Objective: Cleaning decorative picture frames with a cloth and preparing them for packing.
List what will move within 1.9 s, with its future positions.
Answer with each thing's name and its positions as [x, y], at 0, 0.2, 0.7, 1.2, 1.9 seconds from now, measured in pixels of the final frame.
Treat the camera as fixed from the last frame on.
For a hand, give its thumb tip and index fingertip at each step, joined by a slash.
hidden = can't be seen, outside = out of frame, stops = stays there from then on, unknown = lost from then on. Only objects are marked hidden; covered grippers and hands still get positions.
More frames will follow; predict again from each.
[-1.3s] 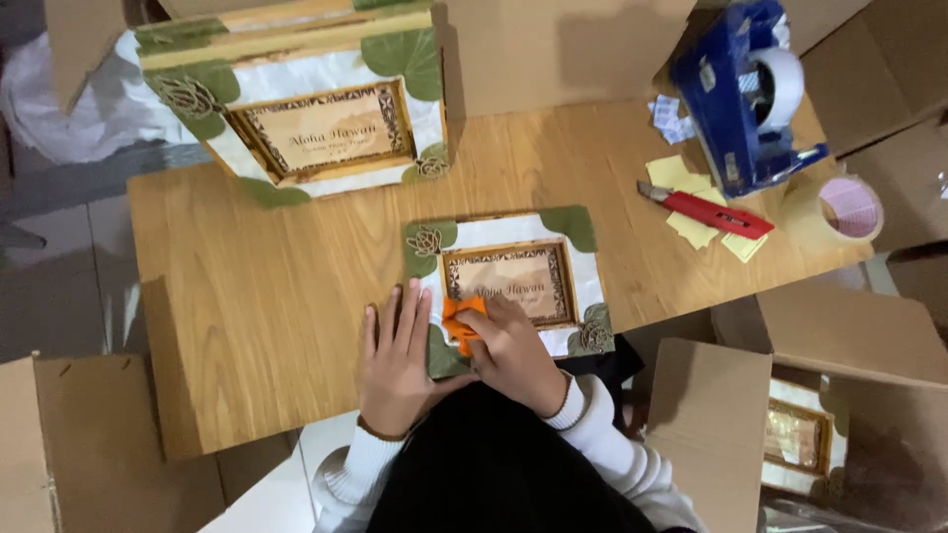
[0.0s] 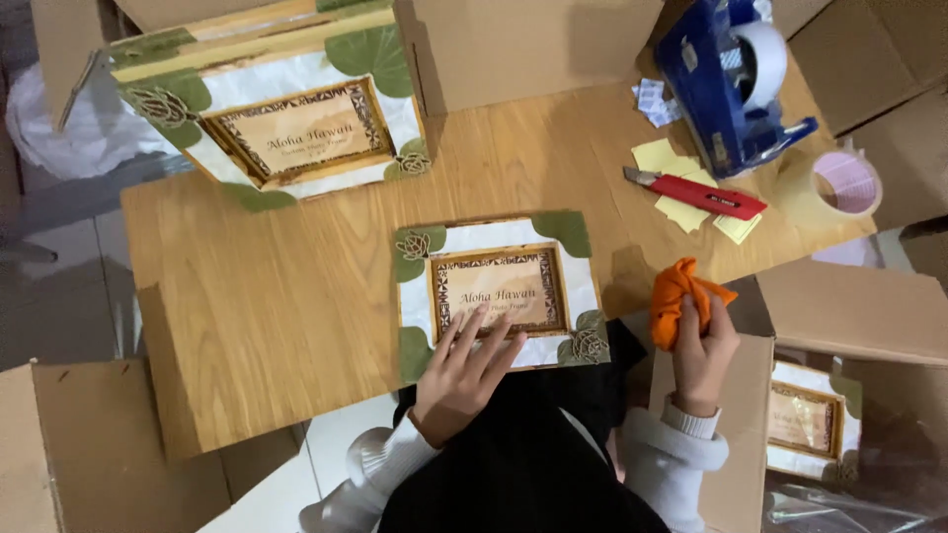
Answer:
green and white picture frame: [499, 296] [489, 292] [460, 332] [443, 329] [441, 362]
orange cloth: [683, 299] [683, 297] [549, 314] [467, 446] [539, 281]
left hand: [510, 353]/[523, 335] [484, 357]/[499, 340] [426, 396]/[430, 378] [404, 406]/[393, 378] [392, 404]/[359, 381]
right hand: [692, 300]/[685, 297] [694, 299]/[688, 287] [509, 335]/[530, 314] [430, 478]/[444, 488] [517, 338]/[516, 288]

